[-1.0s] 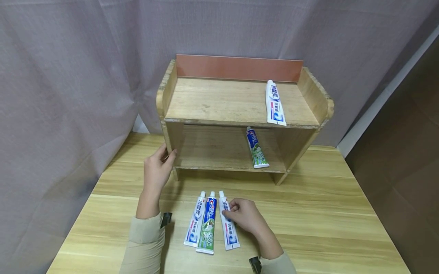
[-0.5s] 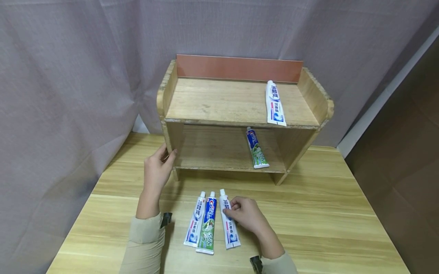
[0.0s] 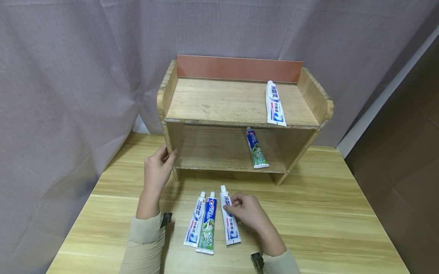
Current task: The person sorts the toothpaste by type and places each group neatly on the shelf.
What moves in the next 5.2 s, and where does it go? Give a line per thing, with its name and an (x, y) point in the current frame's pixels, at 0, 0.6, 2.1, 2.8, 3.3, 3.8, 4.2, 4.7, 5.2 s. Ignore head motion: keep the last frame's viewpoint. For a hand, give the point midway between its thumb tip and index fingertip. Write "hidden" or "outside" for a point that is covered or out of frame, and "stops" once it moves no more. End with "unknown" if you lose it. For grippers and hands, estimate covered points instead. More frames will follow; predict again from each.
white toothpaste tube: (230, 216) (231, 212) (233, 207) (233, 204) (233, 200) (234, 197) (235, 194) (235, 190) (236, 183)
right hand: (234, 205) (235, 201) (238, 196) (239, 194) (238, 190) (239, 188) (240, 185) (240, 181) (242, 175)

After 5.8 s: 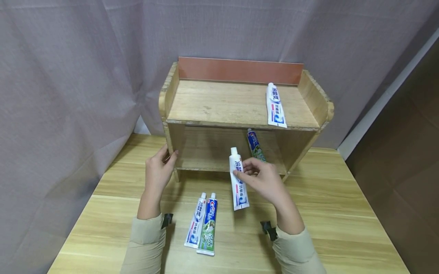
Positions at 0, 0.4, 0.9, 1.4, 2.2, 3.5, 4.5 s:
white toothpaste tube: (239, 180) (240, 177) (241, 174) (242, 169) (242, 162) (242, 138) (243, 98)
right hand: (244, 171) (246, 169) (247, 166) (248, 161) (249, 154) (250, 129) (251, 89)

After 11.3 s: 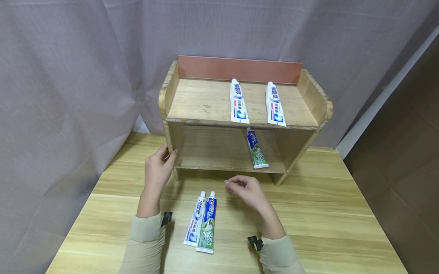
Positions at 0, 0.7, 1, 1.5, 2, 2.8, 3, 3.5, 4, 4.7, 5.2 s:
right hand: (233, 184) (227, 200) (223, 205) (221, 210) stops

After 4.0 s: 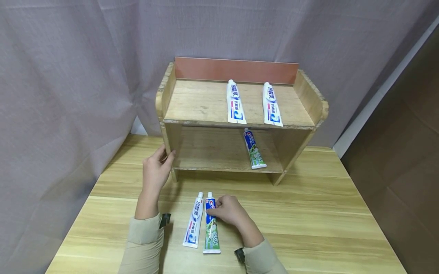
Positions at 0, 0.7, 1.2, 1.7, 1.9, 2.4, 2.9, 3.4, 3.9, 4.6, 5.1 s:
blue and green toothpaste tube: (211, 223) (211, 223) (212, 223) (213, 221) (214, 221) (215, 219) (216, 218) (217, 215) (218, 211) (220, 203) (222, 197)
right hand: (220, 211) (220, 211) (220, 209) (221, 209) (221, 208) (222, 206) (223, 205) (226, 203) (227, 200) (229, 193) (229, 187)

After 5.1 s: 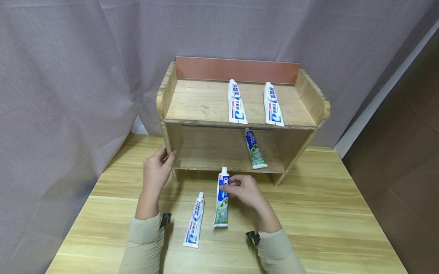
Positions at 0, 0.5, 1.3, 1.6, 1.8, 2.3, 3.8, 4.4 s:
blue and green toothpaste tube: (222, 197) (223, 189) (225, 177) (226, 171) (226, 169) (227, 164) (229, 149) (226, 151)
right hand: (230, 187) (232, 179) (233, 167) (235, 161) (235, 158) (235, 154) (237, 138) (236, 141)

